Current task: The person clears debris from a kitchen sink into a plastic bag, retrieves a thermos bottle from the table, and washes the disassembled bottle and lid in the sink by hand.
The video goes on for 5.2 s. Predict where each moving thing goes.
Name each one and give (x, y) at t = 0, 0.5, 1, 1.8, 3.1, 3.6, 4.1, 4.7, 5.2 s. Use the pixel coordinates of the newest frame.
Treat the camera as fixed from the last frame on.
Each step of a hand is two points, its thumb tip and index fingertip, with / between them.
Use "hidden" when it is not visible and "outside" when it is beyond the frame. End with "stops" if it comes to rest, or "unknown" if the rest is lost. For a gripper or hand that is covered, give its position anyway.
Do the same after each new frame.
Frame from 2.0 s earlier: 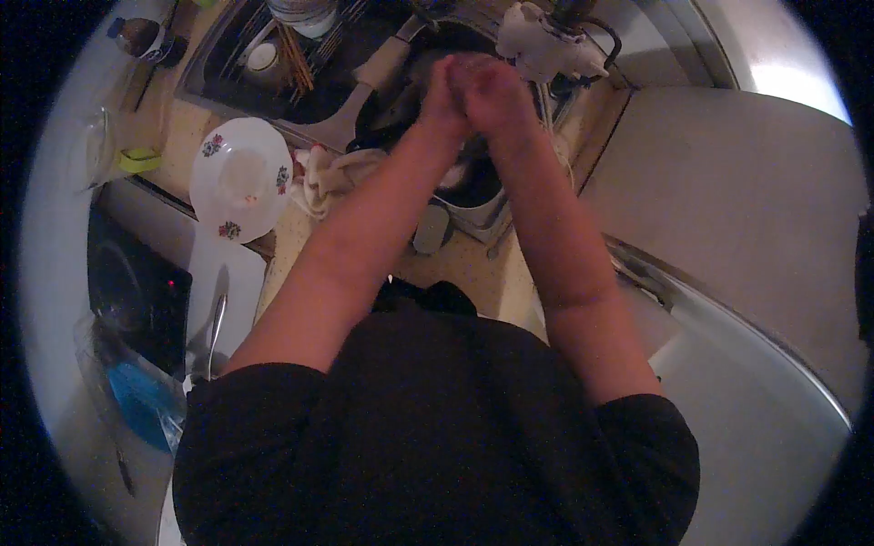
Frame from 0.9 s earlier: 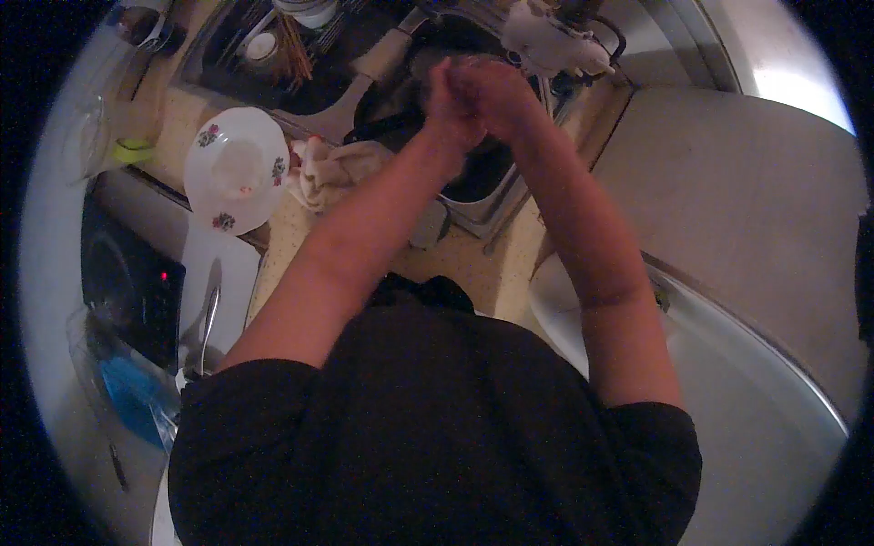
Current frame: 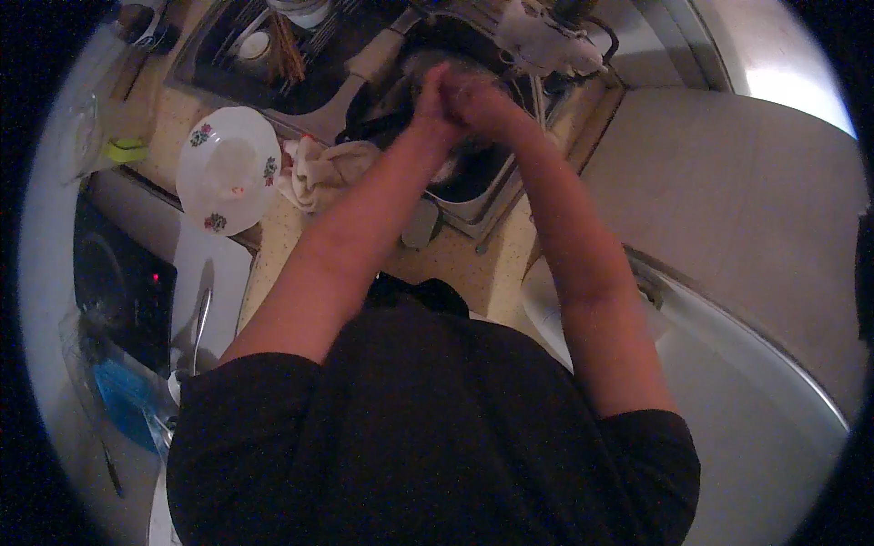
clear Thermos bottle: (459, 79) (470, 83) (451, 74) (475, 75) (474, 88) (487, 97) (492, 102) (469, 80) (460, 99)
left hand: (442, 63)/(478, 71) (462, 66)/(490, 74) (441, 60)/(474, 67) (466, 55)/(501, 67) (464, 77)/(479, 75) (497, 72)/(495, 65) (497, 72)/(495, 64) (416, 31)/(422, 13) (426, 77)/(437, 89)
right hand: (448, 100)/(442, 92) (451, 81)/(450, 75) (441, 88)/(440, 83) (471, 113)/(459, 93) (485, 63)/(473, 49) (510, 80)/(499, 69) (510, 88)/(509, 69) (482, 48)/(484, 37) (509, 79)/(506, 65)

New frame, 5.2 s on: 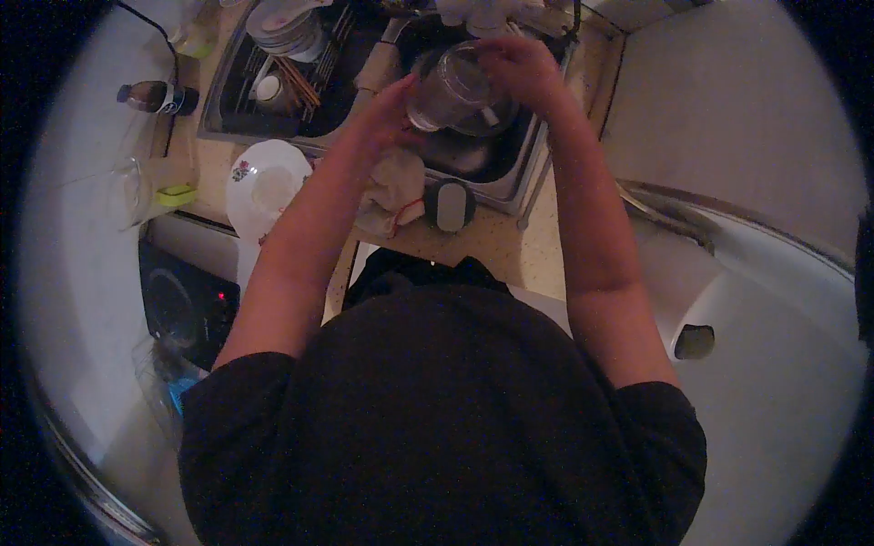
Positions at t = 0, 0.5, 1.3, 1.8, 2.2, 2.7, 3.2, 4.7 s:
clear Thermos bottle: (449, 89) (416, 95) (396, 114) (384, 119) (387, 113) (380, 105) (379, 105) (382, 83)
left hand: (414, 78)/(432, 85) (362, 92)/(389, 88) (341, 96)/(369, 92) (350, 95)/(376, 97) (349, 93)/(371, 96) (346, 93)/(369, 96) (343, 88)/(369, 90) (354, 59)/(389, 63)
right hand: (483, 58)/(478, 47) (454, 106)/(455, 84) (458, 124)/(426, 121) (361, 153)/(328, 148) (377, 133)/(340, 145) (362, 134)/(336, 134) (331, 140)/(330, 125) (371, 98)/(360, 94)

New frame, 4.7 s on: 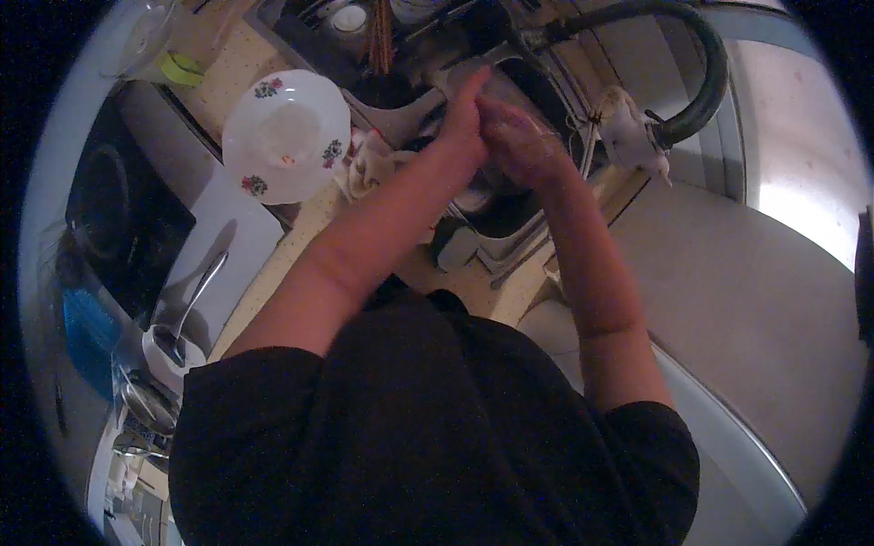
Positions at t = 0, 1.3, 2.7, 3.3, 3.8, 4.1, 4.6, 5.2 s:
clear Thermos bottle: (494, 115) (511, 110) (481, 109) (485, 127) (498, 131) (518, 129) (500, 126) (374, 21)
left hand: (483, 71)/(509, 100) (491, 67)/(514, 87) (434, 66)/(463, 65) (452, 91)/(474, 96) (465, 97)/(451, 85) (531, 119)/(479, 69) (459, 85)/(430, 63) (308, 64)/(386, 71)
right hand: (483, 126)/(465, 108) (492, 132)/(478, 106) (545, 155)/(552, 135) (537, 128)/(539, 125) (538, 143)/(525, 128) (543, 146)/(527, 121) (470, 243)/(474, 192) (459, 265)/(456, 218)

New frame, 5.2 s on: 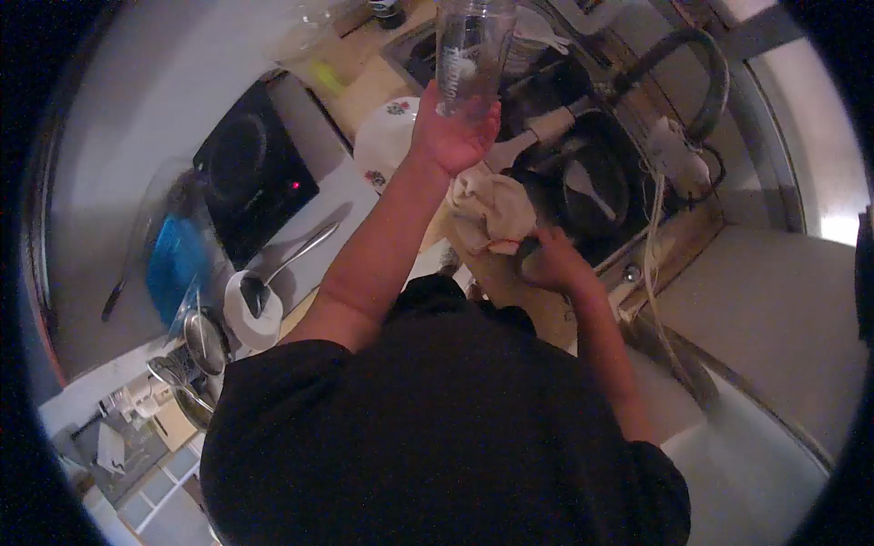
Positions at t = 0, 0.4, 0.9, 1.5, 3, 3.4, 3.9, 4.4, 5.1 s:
clear Thermos bottle: (472, 55) (430, 47) (421, 78) (316, 68) (373, 66) stops
dark round thermos lid with gray top: (535, 255) (566, 179) (548, 134) (473, 87) (628, 185) (625, 178) (617, 187) (614, 167) (602, 151)
left hand: (432, 82)/(484, 96) (387, 79)/(441, 79) (376, 115)/(430, 116) (368, 105)/(332, 91) (608, 132)/(620, 125) (607, 134)/(613, 125) (626, 175)/(632, 164) (610, 164)/(617, 144) (593, 163)/(589, 136)
right hand: (534, 272)/(536, 231) (601, 177)/(561, 158) (583, 132)/(538, 113) (519, 69)/(455, 66) (661, 191)/(627, 167) (661, 185)/(628, 164) (652, 185)/(623, 173) (623, 168)/(632, 166) (607, 165)/(614, 156)

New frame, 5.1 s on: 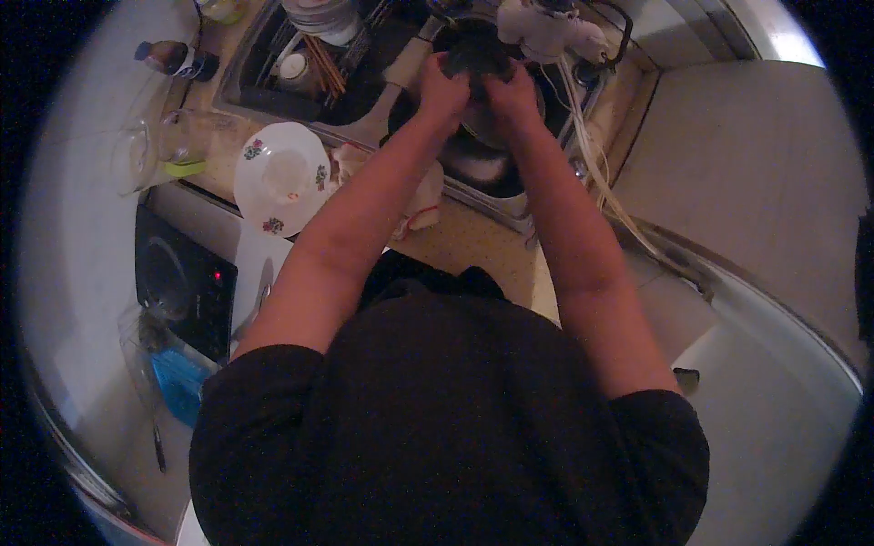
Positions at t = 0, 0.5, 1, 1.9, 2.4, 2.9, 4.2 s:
dark round thermos lid with gray top: (477, 60) (474, 65) (470, 69) (482, 71) (469, 80) (467, 88) (463, 128)
left hand: (469, 80)/(451, 54) (477, 76)/(454, 56) (482, 78)/(465, 61) (456, 11)/(461, 19) (453, 60)/(484, 60) (447, 71)/(483, 68) (436, 97)/(472, 100)
right hand: (488, 72)/(492, 58) (492, 73)/(502, 54) (491, 62)/(499, 58) (505, 58)/(499, 50) (485, 117)/(483, 88) (470, 127)/(473, 89) (461, 107)/(451, 89)

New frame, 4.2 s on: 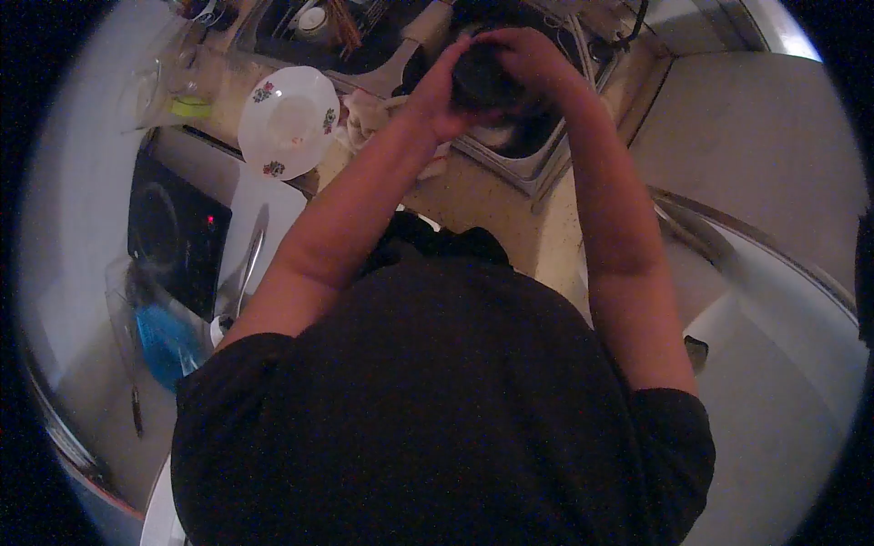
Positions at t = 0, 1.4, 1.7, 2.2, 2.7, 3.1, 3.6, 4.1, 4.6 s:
dark round thermos lid with gray top: (485, 76) (491, 76) (488, 69) (480, 62) (476, 66) (472, 64) (467, 61) (465, 57) (461, 55)
left hand: (463, 41)/(497, 51) (463, 36)/(504, 47) (469, 31)/(505, 40) (459, 32)/(497, 35) (462, 37)/(500, 40) (456, 34)/(493, 38) (447, 26)/(487, 32) (438, 29)/(478, 32) (435, 25)/(475, 27)
right hand: (484, 57)/(476, 41) (494, 53)/(484, 41) (493, 47)/(482, 32) (486, 94)/(489, 57) (479, 109)/(477, 65) (478, 98)/(478, 50) (476, 95)/(459, 49) (477, 94)/(456, 66) (494, 86)/(472, 54)

